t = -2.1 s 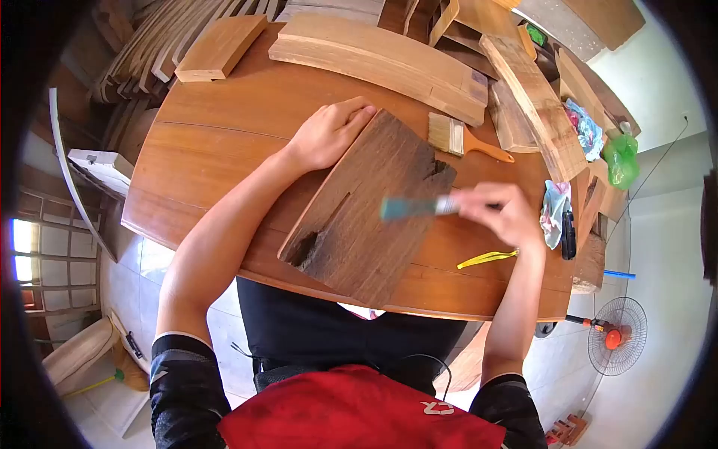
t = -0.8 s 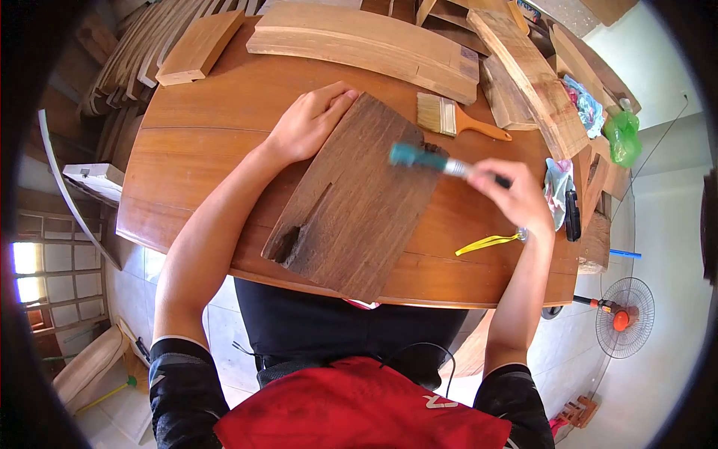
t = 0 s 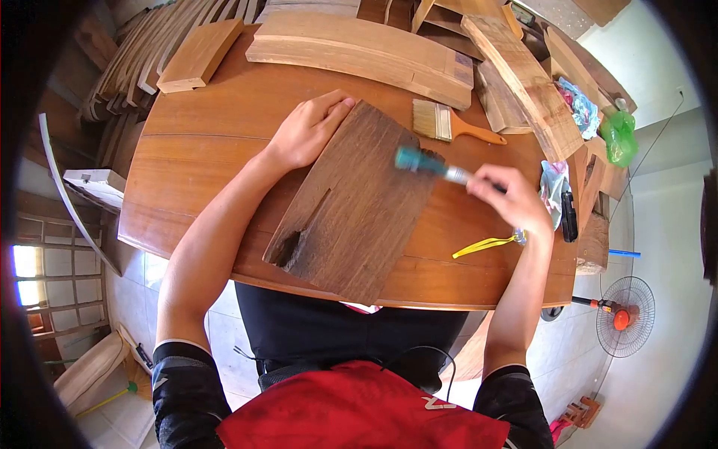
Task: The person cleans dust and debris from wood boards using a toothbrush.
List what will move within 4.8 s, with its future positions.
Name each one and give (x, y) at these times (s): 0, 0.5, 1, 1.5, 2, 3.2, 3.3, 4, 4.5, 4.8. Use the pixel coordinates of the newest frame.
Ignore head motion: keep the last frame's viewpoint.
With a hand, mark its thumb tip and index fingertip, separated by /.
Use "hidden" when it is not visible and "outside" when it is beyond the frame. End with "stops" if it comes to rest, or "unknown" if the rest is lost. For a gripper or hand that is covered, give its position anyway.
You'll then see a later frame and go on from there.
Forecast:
teal and white toothbrush: (450, 173) (451, 210) (468, 208) (476, 176) (476, 171) (446, 222) (462, 185) (441, 182) (437, 153) (437, 148)
right hand: (467, 187)/(471, 189) (473, 220)/(478, 228) (489, 219)/(488, 223) (490, 201)/(496, 213) (491, 196)/(501, 208) (470, 228)/(472, 226) (477, 198)/(478, 199) (461, 197)/(462, 200) (457, 170)/(456, 176) (449, 170)/(458, 182)

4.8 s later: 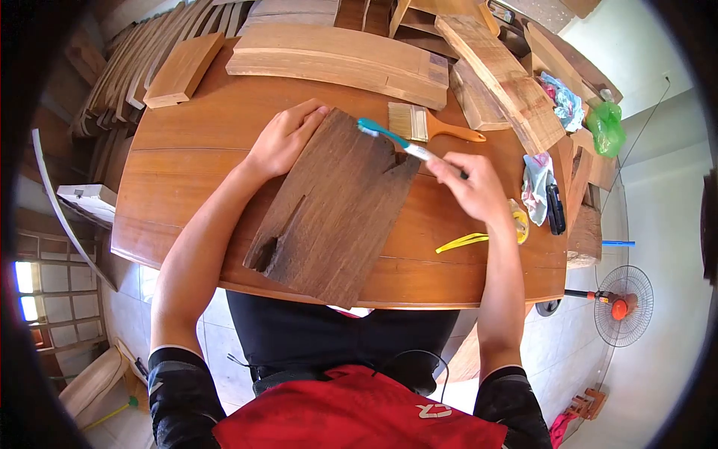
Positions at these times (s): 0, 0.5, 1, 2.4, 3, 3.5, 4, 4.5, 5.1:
teal and white toothbrush: (412, 149) (382, 143) (368, 155) (389, 161) (407, 146) (366, 195) (413, 151) (430, 146) (392, 208)
thick dark knotted wood board: (333, 207) (332, 209) (329, 212) (329, 199) (332, 189) stops
left hand: (323, 111)/(323, 117) (321, 109)/(320, 116) (324, 113)/(323, 119) (333, 108)/(328, 106) (330, 104)/(330, 100) (326, 105)/(323, 104) (325, 104)/(318, 108) stops
right hand: (425, 170)/(436, 182) (400, 163)/(420, 178) (396, 170)/(410, 181) (414, 181)/(421, 174) (429, 166)/(421, 150) (395, 202)/(384, 186) (436, 163)/(429, 149) (449, 160)/(444, 145) (419, 210)/(405, 195)

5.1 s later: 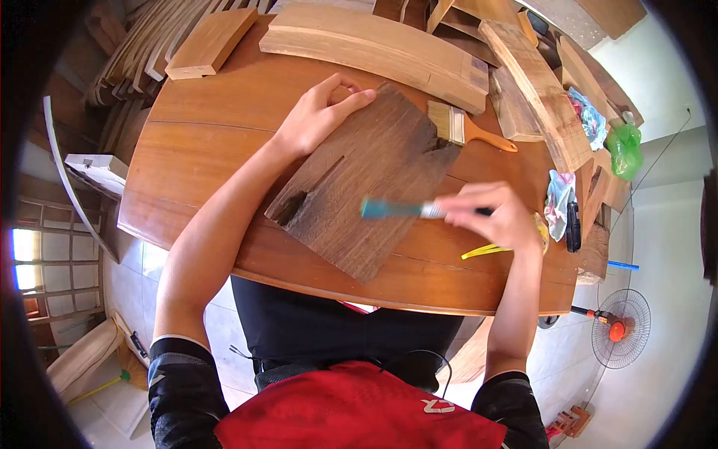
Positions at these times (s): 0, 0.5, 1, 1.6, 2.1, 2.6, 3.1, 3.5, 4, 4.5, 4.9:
teal and white toothbrush: (426, 210) (425, 178) (423, 193) (416, 178) (425, 216) (429, 233) (447, 231) (465, 190) (458, 205) (485, 171) (469, 180)
right hand: (453, 215)/(440, 198) (444, 202)/(434, 181) (446, 203)/(434, 186) (441, 198)/(431, 175) (449, 221)/(438, 206) (453, 232)/(441, 217) (469, 235)/(459, 221) (482, 202)/(475, 187) (475, 211)/(467, 196) (498, 181)/(494, 167) (485, 190)/(477, 174)

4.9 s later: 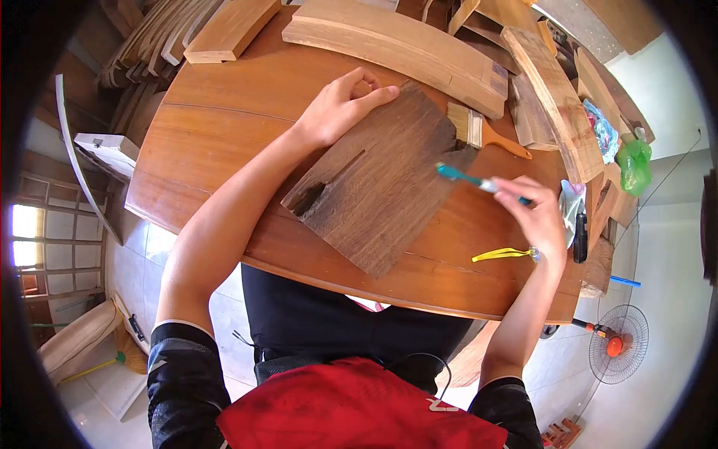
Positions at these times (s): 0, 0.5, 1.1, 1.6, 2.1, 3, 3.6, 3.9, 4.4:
teal and white toothbrush: (485, 184) (421, 245) (437, 210) (411, 230) (421, 198) (464, 176) (488, 156) (503, 143) (522, 120)
thick dark knotted wood board: (381, 180) (381, 181) (383, 182) (383, 181) (382, 183) (382, 181) (448, 207) (459, 206) (433, 198)
left hand: (393, 90)/(375, 95) (391, 90)/(373, 92) (394, 90)/(375, 94) (392, 92)/(374, 93) (395, 92)/(377, 93) (392, 84)/(378, 97) (430, 217)/(452, 121) (427, 226)/(461, 128) (421, 58)/(454, 98)
right hand: (499, 195)/(493, 178) (450, 238)/(437, 223) (459, 217)/(451, 200) (441, 230)/(430, 213) (440, 221)/(431, 199) (476, 197)/(472, 183) (490, 177)/(473, 176) (508, 164)/(505, 154) (546, 143)/(537, 127)

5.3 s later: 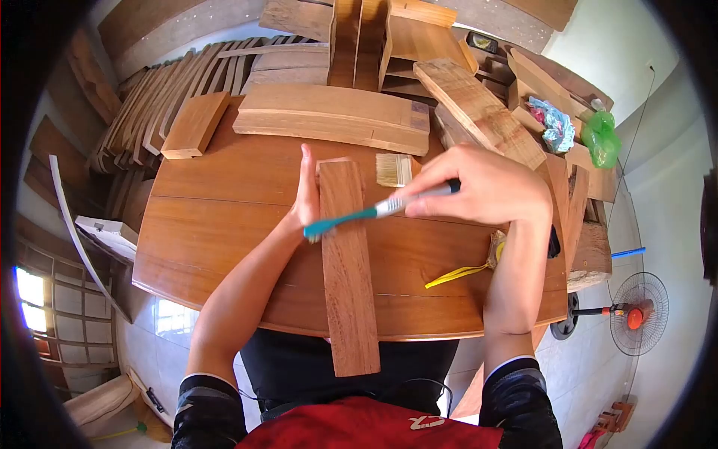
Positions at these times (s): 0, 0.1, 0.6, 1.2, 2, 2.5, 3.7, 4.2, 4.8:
teal and white toothbrush: (383, 209) (383, 156) (389, 174) (391, 162) (404, 155) (389, 157) (396, 160) stops
left hand: (288, 141)/(355, 177) (290, 140)/(355, 179) (292, 139)/(354, 180) (301, 138)/(355, 183) (307, 139)/(358, 182) (322, 137)/(363, 185) (393, 391)/(413, 316) (391, 384)/(404, 317) (394, 376)/(398, 313)
right hand: (412, 207)/(397, 196) (412, 169)/(407, 155) (418, 180)/(406, 167) (414, 167)/(402, 154) (417, 160)/(411, 153) (412, 162)/(407, 153) (421, 168)/(424, 157) stops

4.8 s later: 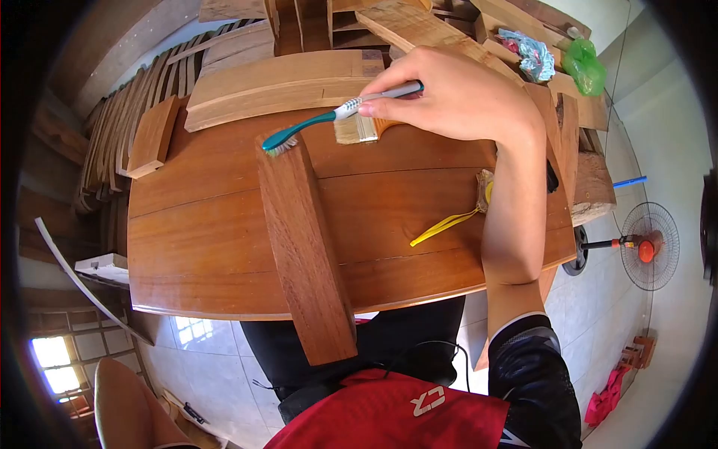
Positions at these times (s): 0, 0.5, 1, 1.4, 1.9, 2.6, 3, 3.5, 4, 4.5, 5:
teal and white toothbrush: (341, 112) (330, 122) (355, 109) (330, 118) (341, 107) (318, 110) (323, 115) (346, 106) (322, 131) (335, 108) (316, 143)
left hand: (348, 374)/(340, 297) (197, 95)/(223, 96) (258, 123)/(318, 149) (246, 128)/(316, 153) (240, 133)/(314, 162) (233, 136)/(312, 163) stops
right hand: (369, 111)/(372, 100) (362, 123)/(368, 117) (376, 111)/(380, 108) (354, 116)/(353, 109) (362, 106)/(357, 99) (345, 113)/(349, 103) (358, 123)/(359, 108) (370, 101)/(365, 98) (352, 126)/(351, 119) (362, 108)/(365, 102) (348, 135)/(355, 124)

